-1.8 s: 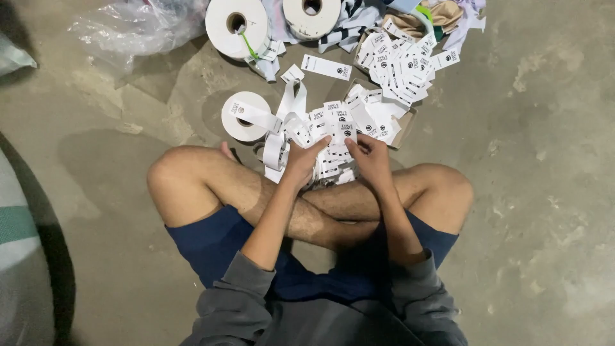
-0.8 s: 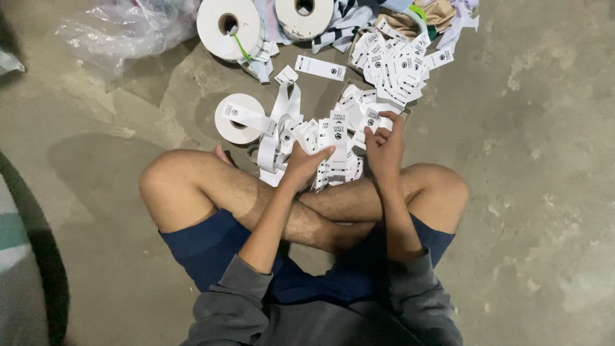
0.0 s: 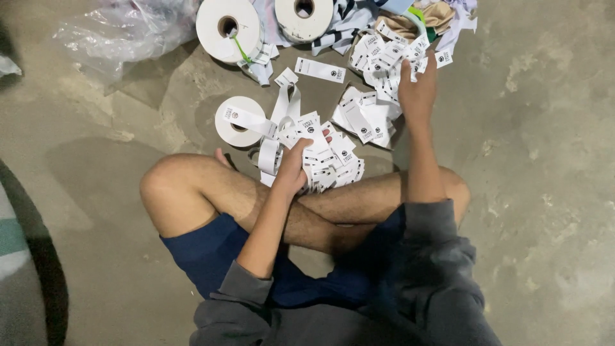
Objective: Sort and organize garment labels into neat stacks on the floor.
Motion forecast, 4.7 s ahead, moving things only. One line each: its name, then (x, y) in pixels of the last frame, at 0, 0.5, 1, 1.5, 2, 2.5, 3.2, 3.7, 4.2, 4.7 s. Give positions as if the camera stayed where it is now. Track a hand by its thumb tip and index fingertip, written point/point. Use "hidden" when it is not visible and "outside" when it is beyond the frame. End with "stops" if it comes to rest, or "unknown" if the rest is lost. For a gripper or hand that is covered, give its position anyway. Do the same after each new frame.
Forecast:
stack of white printed labels: (312, 139) (314, 137) (354, 111) (328, 131) (323, 152) (330, 154) (347, 155) (346, 155) (306, 121) (303, 125)
curled white label ribbon: (278, 129) (278, 129) (278, 129) (273, 138) (259, 143) stops
left hand: (314, 141)/(316, 134) (329, 139)/(328, 122) (337, 154)/(313, 117) (256, 161)/(259, 155) (307, 164)/(318, 139) (316, 160)/(323, 149) (329, 159)/(335, 148) (330, 159)/(336, 147) (311, 115)/(310, 111) (315, 123)/(316, 118)
right hand: (407, 61)/(431, 51) (320, 156)/(315, 147) (349, 127)/(353, 121) (337, 147)/(342, 133) (332, 164)/(331, 151) (335, 170)/(332, 145) (363, 162)/(359, 152) (362, 157)/(359, 150) (368, 133)/(376, 121) (368, 125)/(371, 120)

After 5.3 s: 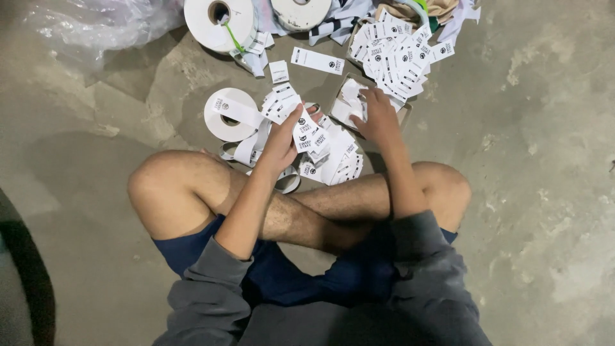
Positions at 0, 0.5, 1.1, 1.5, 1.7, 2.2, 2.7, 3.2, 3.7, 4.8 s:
stack of white printed labels: (298, 119) (296, 119) (297, 120) (293, 117) (284, 114) (291, 118) (294, 118) (294, 117) (298, 117) (377, 100)
bunch of loose white labels: (356, 102) (348, 107) (348, 112) (360, 115) (341, 153) (347, 161) stops
left hand: (303, 105)/(307, 103) (306, 112)/(309, 107) (308, 113)/(310, 110) (302, 108)/(305, 105) (291, 104)/(294, 101) (299, 105)/(303, 105) (304, 107)/(309, 108) (303, 107)/(305, 105) (309, 108)/(317, 107) (362, 128)/(356, 83)
right hand: (352, 117)/(362, 91) (352, 121)/(359, 97) (354, 123)/(358, 109) (361, 117)/(363, 107) (337, 155)/(336, 142) (383, 134)/(379, 100) (387, 125)/(390, 121) (365, 125)/(368, 123) (350, 147)/(353, 136) (387, 119)/(397, 108)

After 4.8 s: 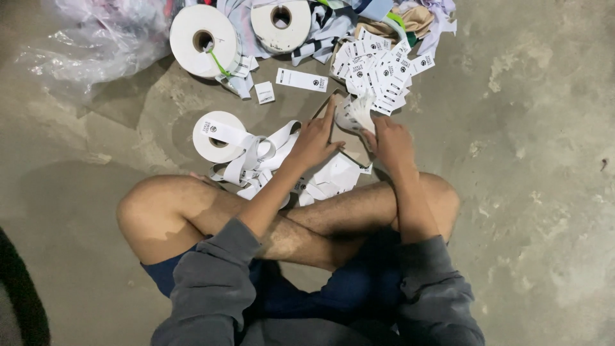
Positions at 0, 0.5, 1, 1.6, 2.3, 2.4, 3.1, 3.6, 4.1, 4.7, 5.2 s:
stack of white printed labels: (355, 114) (334, 119) (339, 118) (336, 125) (319, 139) (319, 139) (328, 137) (328, 133) (334, 133) (339, 135) (332, 140)
shallow cardboard tray: (348, 130) (341, 121) (338, 123) (335, 122) (323, 133) stops
left hand: (342, 142)/(333, 100) (324, 146)/(327, 106) (321, 132)/(329, 112) (320, 132)/(324, 122) (301, 152)/(306, 131) (297, 151)/(304, 132) (319, 147)/(320, 136) (315, 139)/(322, 125) (326, 141)/(324, 129) (329, 144)/(331, 131) (318, 155)/(315, 134)
right hand: (366, 131)/(374, 121) (344, 127)/(350, 119) (346, 126)/(351, 115) (345, 133)/(345, 121) (339, 143)/(334, 130) (340, 142)/(335, 129) (339, 149)/(336, 132) (344, 139)/(337, 127) (345, 145)/(338, 124) (355, 141)/(348, 127) (360, 140)/(351, 124)

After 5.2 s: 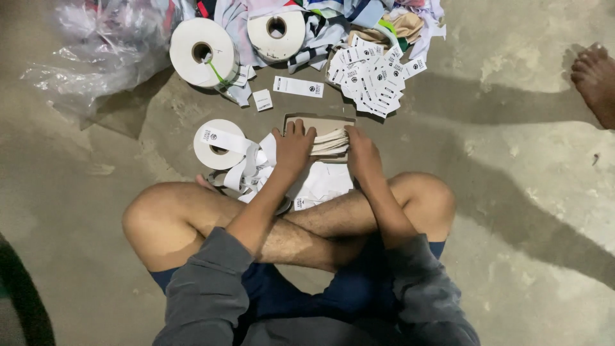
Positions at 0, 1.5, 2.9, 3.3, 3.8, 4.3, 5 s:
left hand: (314, 159)/(311, 138) (297, 148)/(301, 132) (306, 150)/(312, 134) (301, 146)/(308, 135) (307, 154)/(309, 142) (311, 168)/(317, 132) (304, 151)/(317, 133)
right hand: (354, 143)/(345, 127) (338, 144)/(332, 132) (331, 148)/(324, 134) (328, 146)/(326, 132) (329, 150)/(328, 142) (325, 161)/(322, 134) (323, 156)/(326, 138)

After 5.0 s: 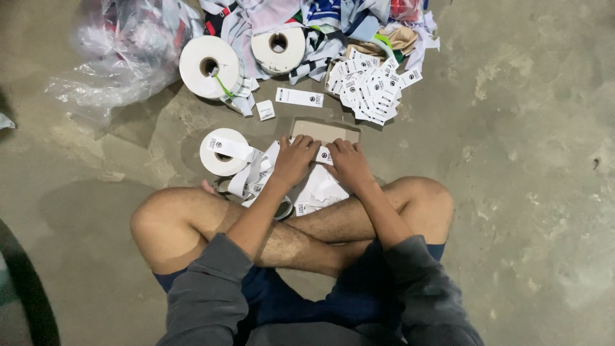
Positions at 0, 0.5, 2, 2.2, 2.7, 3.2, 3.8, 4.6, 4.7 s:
stack of white printed labels: (321, 154) (333, 135) (336, 142) stops
shallow cardboard tray: (325, 140) (347, 131) stops
small bunch of white labels: hidden hidden (326, 166) (328, 165) (334, 166) (326, 155) (320, 155) (313, 159) (312, 160)
left hand: (306, 160)/(319, 143) (307, 170)/(301, 143) (317, 174)/(317, 170) (320, 170)/(317, 164) (310, 185)/(311, 165) (308, 170)/(308, 164) (316, 155)/(301, 142) (320, 147)/(315, 153) (321, 149)/(317, 155)
right hand: (325, 165)/(328, 147) (335, 153)/(347, 133) (327, 172)/(327, 161) (329, 167)/(331, 164) (336, 164)/(337, 152) (337, 158)/(340, 140) (326, 162)/(330, 157) (318, 164)/(326, 162) (319, 165)/(323, 164)

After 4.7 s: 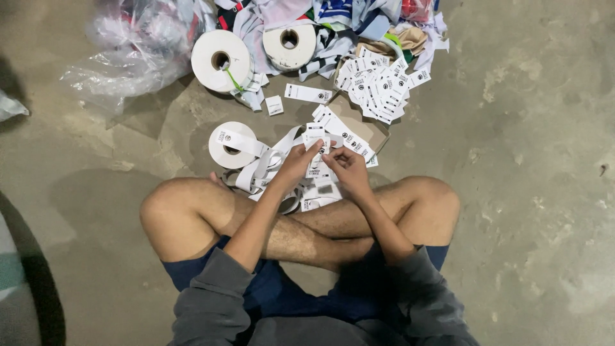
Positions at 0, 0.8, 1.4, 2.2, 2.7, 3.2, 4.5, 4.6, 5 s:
small bunch of white labels: (316, 151) (310, 146) (316, 150) (323, 150) (325, 157) (324, 156) (330, 151) stops
single white printed label: (324, 149) (363, 118) hidden hidden hidden hidden hidden hidden hidden
left hand: (326, 140)/(321, 147) (310, 134)/(325, 136) (322, 142)/(324, 147) (322, 148)/(323, 153) (321, 148)/(317, 152) (322, 140)/(322, 144) (319, 142)/(324, 148) (321, 142)/(325, 151) (321, 146)/(323, 149)
right hand: (323, 156)/(327, 156) (365, 124)/(362, 125) (334, 143)/(336, 141) (333, 149)/(340, 144) (332, 149)/(334, 147) (324, 154)/(331, 147) (334, 145)/(336, 140) stops

